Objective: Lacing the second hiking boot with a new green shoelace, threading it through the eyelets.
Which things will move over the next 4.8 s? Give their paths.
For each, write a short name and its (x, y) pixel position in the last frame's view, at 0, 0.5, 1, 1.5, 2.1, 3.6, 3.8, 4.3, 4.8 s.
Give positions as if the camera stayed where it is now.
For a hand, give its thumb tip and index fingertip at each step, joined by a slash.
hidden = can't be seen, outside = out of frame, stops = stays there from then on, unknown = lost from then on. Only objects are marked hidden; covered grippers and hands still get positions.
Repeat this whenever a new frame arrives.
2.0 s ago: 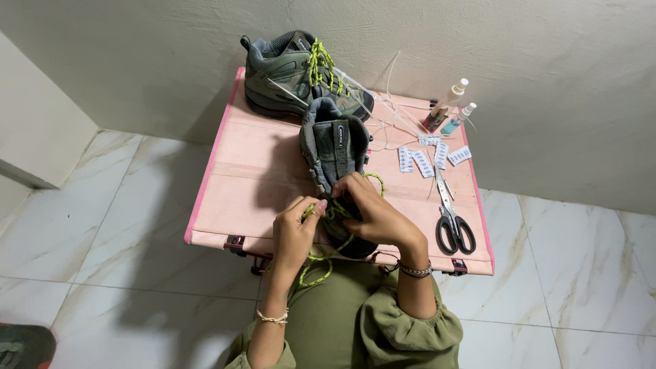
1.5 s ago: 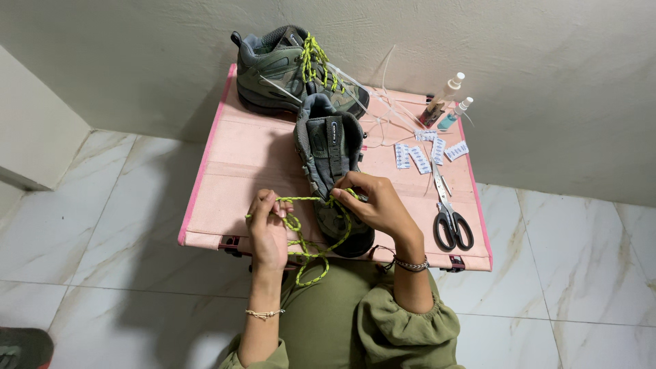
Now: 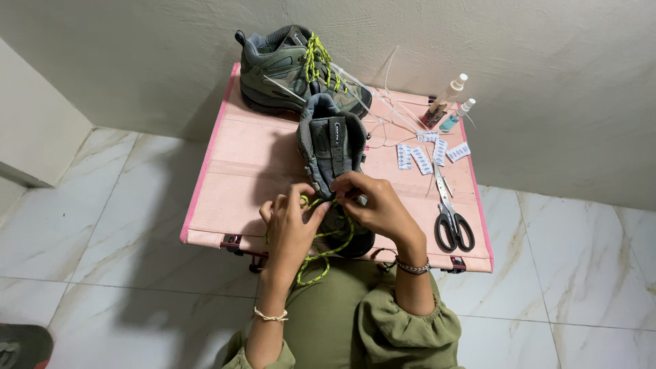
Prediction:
neon green shoelace: (318, 234) (325, 225) (327, 223) (324, 223) (323, 224) (323, 222) (324, 220) (318, 221) (318, 224)
left hand: (329, 204)/(312, 194) (330, 198)/(322, 209) (306, 188)/(307, 202) (318, 194)/(313, 204) (298, 204)/(295, 184) (323, 199)/(309, 202) (311, 191)/(307, 203) (296, 192)/(286, 178) (311, 196)/(311, 195)
right hand: (340, 203)/(332, 189) (370, 189)/(360, 180) (354, 198)/(353, 177) (341, 205)/(340, 183) (340, 206)/(336, 192) (340, 222)/(337, 186) (339, 217)/(337, 188) (344, 206)/(341, 192) (333, 202)/(333, 201)

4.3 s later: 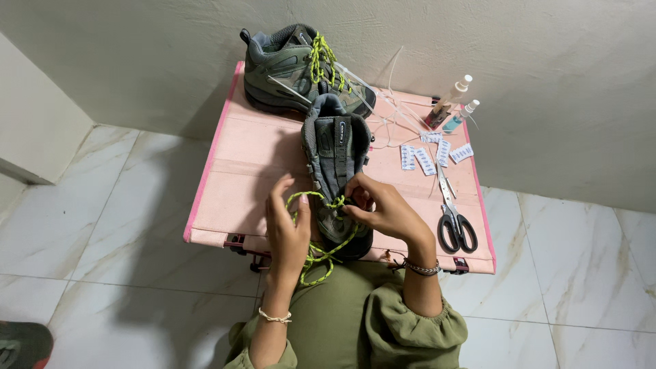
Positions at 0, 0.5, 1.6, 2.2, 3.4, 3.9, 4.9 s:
neon green shoelace: (322, 223) (322, 226) (324, 228) (323, 229) (323, 226) (326, 223) (362, 190)
left hand: (300, 194)/(291, 180) (315, 198)/(316, 198) (327, 200)/(314, 194) (305, 190)/(308, 197) (313, 189)/(311, 196) (317, 192)/(314, 198) (303, 186)/(287, 168)
right hand: (348, 209)/(346, 194) (338, 205)/(337, 204) (337, 211)/(340, 206) (334, 209)/(334, 205) (344, 220)/(338, 201) (350, 210)/(351, 210) (477, 163)/(469, 160)

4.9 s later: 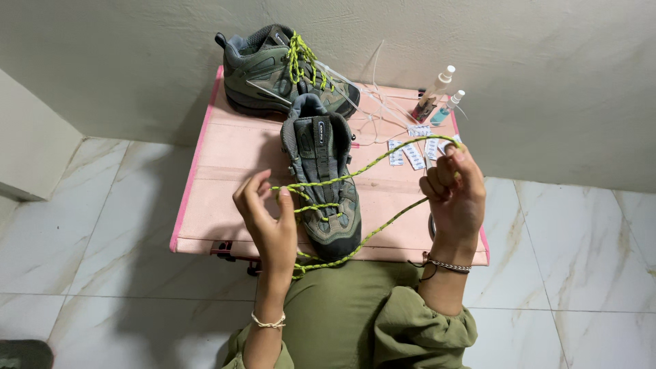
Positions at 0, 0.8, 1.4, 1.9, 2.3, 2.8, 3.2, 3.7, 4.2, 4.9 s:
grey-green hiking boot, partly laced: (322, 176) (322, 176) (322, 176) (322, 173) (323, 173) (323, 174) (324, 175) (323, 174) (324, 175) (336, 169)
neon green shoelace: (343, 190) (316, 198) (279, 214) (278, 214) (277, 214) (278, 215) (277, 216) (276, 215) (276, 215) (308, 224)
left hand: (283, 189)/(265, 172) (304, 190)/(286, 159) (349, 198)/(343, 169) (331, 204)/(332, 205) (339, 204)/(339, 197) (340, 203)/(335, 212) (336, 202)/(334, 208) (347, 206)/(342, 210) (331, 209)/(340, 201) (319, 228)/(359, 178)
right hand: (457, 156)/(448, 153) (375, 186)/(363, 181) (348, 204)/(346, 197) (348, 174)/(351, 187) (346, 193)/(348, 199) (350, 189)/(347, 197) (353, 185)/(349, 198) (347, 200)/(347, 206) (344, 204)/(342, 203) (364, 197)/(367, 195)

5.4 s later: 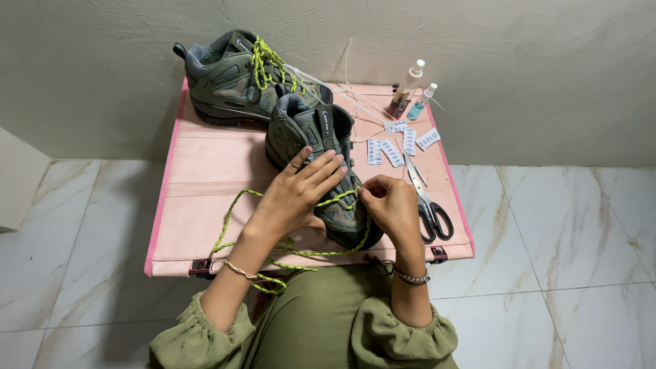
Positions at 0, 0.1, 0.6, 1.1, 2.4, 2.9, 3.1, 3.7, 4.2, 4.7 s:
grey-green hiking boot, partly laced: (321, 169) (322, 169) (319, 169) (318, 172) (308, 187) (294, 188) (297, 189) (301, 189) stops
neon green shoelace: (299, 231) (300, 232) (296, 232) (295, 233) (288, 252) (254, 239) (253, 238) (254, 238) (256, 240) (259, 235)
left hand: (319, 234)/(345, 167) (320, 234)/(346, 166) (332, 231)/(345, 170) (332, 239)/(342, 174) (336, 250)/(325, 196) (322, 201)/(317, 195) (329, 200)/(324, 198) (341, 190)/(337, 184) (332, 199)/(335, 194) (328, 178)/(339, 172)
right hand: (361, 191)/(360, 190) (361, 189)/(361, 190) (357, 184)/(360, 188) (361, 192)/(365, 191) (340, 185)/(339, 188) (324, 189)/(322, 191) (336, 183)/(334, 184) (339, 194)/(333, 192) (336, 189)/(334, 193) (331, 196)/(334, 193)

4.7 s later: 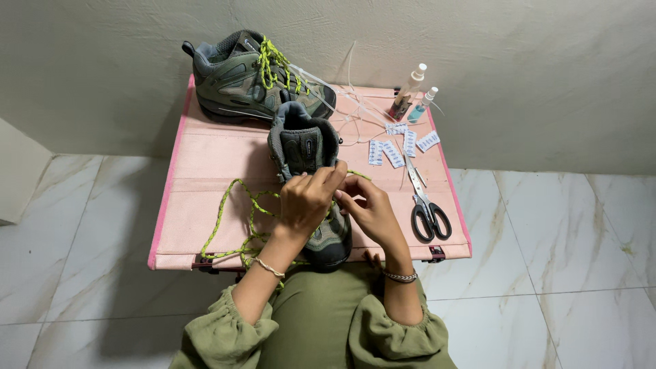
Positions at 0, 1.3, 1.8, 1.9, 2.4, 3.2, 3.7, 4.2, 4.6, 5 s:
neon green shoelace: (262, 228) (301, 215) (308, 215) (308, 214) (305, 216) (298, 220) (298, 220) (297, 220) (304, 217) (305, 217)
left hand: (332, 174)/(342, 168) (337, 170)/(331, 169) (319, 228)/(309, 221) (320, 224)/(310, 222) (343, 242)/(281, 219) (342, 245)/(287, 237) stops
right hand: (334, 192)/(337, 189) (354, 176)/(353, 177) (333, 193)/(339, 193) (332, 191)/(338, 194) (347, 183)/(348, 190) (338, 185)/(343, 193) (333, 187)/(344, 195) (335, 186)/(344, 195) (354, 172)/(356, 182) (360, 170)/(363, 180)

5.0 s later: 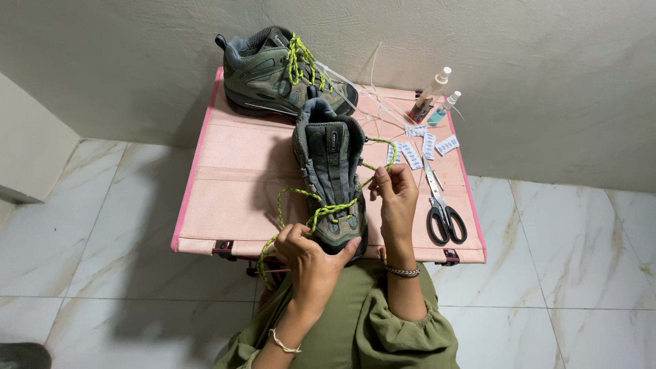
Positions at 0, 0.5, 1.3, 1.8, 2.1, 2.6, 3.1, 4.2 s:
left hand: (358, 241)/(304, 229) (357, 242)/(307, 230) (314, 219)/(316, 227) (315, 215)/(323, 225) (331, 224)/(323, 228) (311, 212)/(313, 227) (348, 206)/(341, 207) (364, 210)/(345, 204)
right hand: (380, 168)/(383, 178) (381, 169)/(386, 178) (371, 172)/(373, 182) (359, 183)/(359, 188) (374, 170)/(367, 185) (364, 173)/(365, 186) (359, 184)/(357, 183) (362, 171)/(360, 186)

